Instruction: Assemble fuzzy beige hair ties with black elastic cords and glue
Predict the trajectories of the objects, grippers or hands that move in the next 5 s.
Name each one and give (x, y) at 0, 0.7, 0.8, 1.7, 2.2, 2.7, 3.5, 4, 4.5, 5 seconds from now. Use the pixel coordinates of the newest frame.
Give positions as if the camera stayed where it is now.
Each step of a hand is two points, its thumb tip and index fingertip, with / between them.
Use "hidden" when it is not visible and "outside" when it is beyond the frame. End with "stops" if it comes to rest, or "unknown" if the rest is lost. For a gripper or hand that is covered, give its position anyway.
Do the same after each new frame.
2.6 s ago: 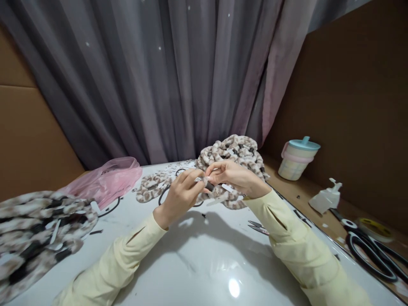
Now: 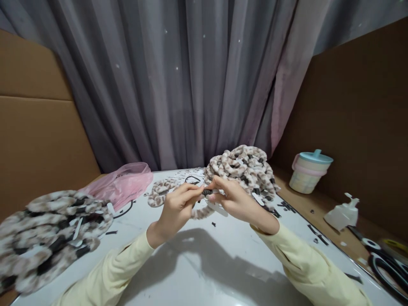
fuzzy beige hair tie with black cord: (203, 206) (201, 220) (201, 220) (198, 216) (203, 211) (202, 217) (195, 227) stops
left hand: (198, 194)/(208, 191) (200, 192)/(198, 196) (201, 193)/(198, 196) (199, 192)/(193, 189) (201, 201)/(201, 201) (199, 225)/(203, 216) (211, 226)/(213, 244) (215, 237)/(219, 240) (213, 230)/(211, 239) (212, 240)/(209, 244)
right hand: (210, 194)/(213, 196) (202, 197)/(201, 201) (203, 195)/(200, 202) (204, 190)/(203, 194) (207, 197)/(202, 188) (211, 215)/(208, 214) (217, 239)/(213, 230) (214, 245)/(208, 221) (213, 241)/(210, 224) (213, 243)/(209, 229)

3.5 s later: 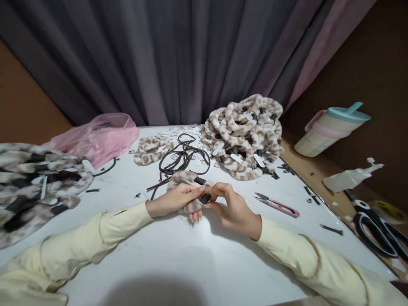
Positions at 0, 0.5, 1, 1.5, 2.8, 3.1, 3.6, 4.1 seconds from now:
left hand: (208, 188)/(208, 204) (211, 200)/(215, 201) (209, 193)/(206, 200) (208, 203)/(204, 205) (212, 200)/(205, 201) (210, 194)/(202, 200) (207, 186)/(200, 198) (206, 179)/(201, 189)
right hand: (213, 201)/(210, 193) (209, 206)/(205, 184) (208, 202)/(206, 186) (208, 204)/(205, 192) (211, 201)/(208, 187) (211, 200)/(205, 185) (202, 197)/(210, 211) (206, 193)/(206, 201)

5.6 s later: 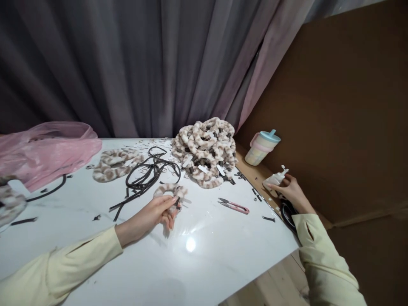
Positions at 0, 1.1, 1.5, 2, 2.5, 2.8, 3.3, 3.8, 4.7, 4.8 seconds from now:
left hand: (180, 197)/(176, 210) (178, 199)/(174, 210) (178, 200)/(175, 210) (179, 201)/(175, 211) (182, 206)/(175, 217) stops

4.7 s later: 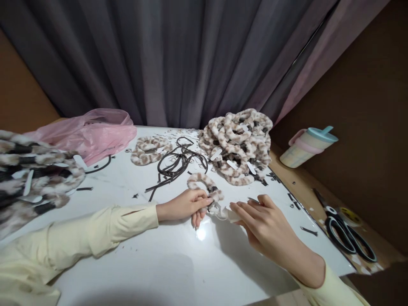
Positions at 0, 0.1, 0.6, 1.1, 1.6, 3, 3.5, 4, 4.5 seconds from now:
left hand: (215, 200)/(206, 208) (215, 199)/(206, 208) (215, 199)/(206, 208) (215, 198)/(207, 207) (214, 196)/(206, 205) (215, 192)/(205, 202) stops
right hand: (246, 216)/(232, 210) (246, 216)/(231, 210) (247, 215)/(231, 208) (240, 214)/(232, 209) stops

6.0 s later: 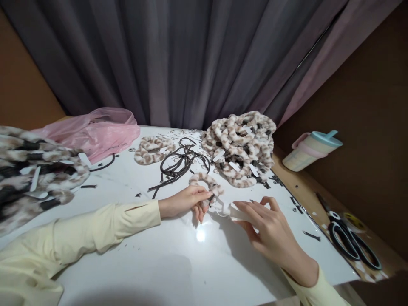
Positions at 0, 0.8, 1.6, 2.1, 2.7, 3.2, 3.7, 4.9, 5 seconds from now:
fuzzy beige hair tie with black cord: (207, 188) (206, 188) (206, 187) (207, 188) (208, 187) (207, 188) (207, 188) (202, 184) (199, 184)
small white glue bottle: (240, 212) (240, 212) (339, 197) (332, 192) (327, 191) stops
pink-handled thread snips: hidden hidden (271, 213) (271, 213) (271, 213) (263, 204) (268, 206) (224, 219) (225, 218)
right hand: (243, 215)/(234, 208) (244, 214)/(234, 207) (319, 206)/(325, 190) (337, 182)/(335, 182) (324, 191)/(352, 187) (265, 206)/(259, 207) (268, 203)/(259, 201) (218, 219)/(214, 223) (219, 217)/(215, 223)

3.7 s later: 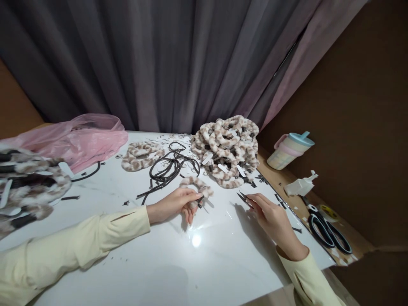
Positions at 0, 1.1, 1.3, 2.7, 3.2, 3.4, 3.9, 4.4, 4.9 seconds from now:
fuzzy beige hair tie with black cord: (196, 190) (190, 188) stops
pink-handled thread snips: (251, 204) (210, 220) (211, 219) (209, 218) (207, 216) stops
right hand: (253, 201)/(245, 200) (206, 220)/(202, 225) (207, 218)/(204, 225) (206, 218)/(201, 221) (206, 218)/(201, 223) (205, 218)/(202, 225) (204, 215)/(198, 220) stops

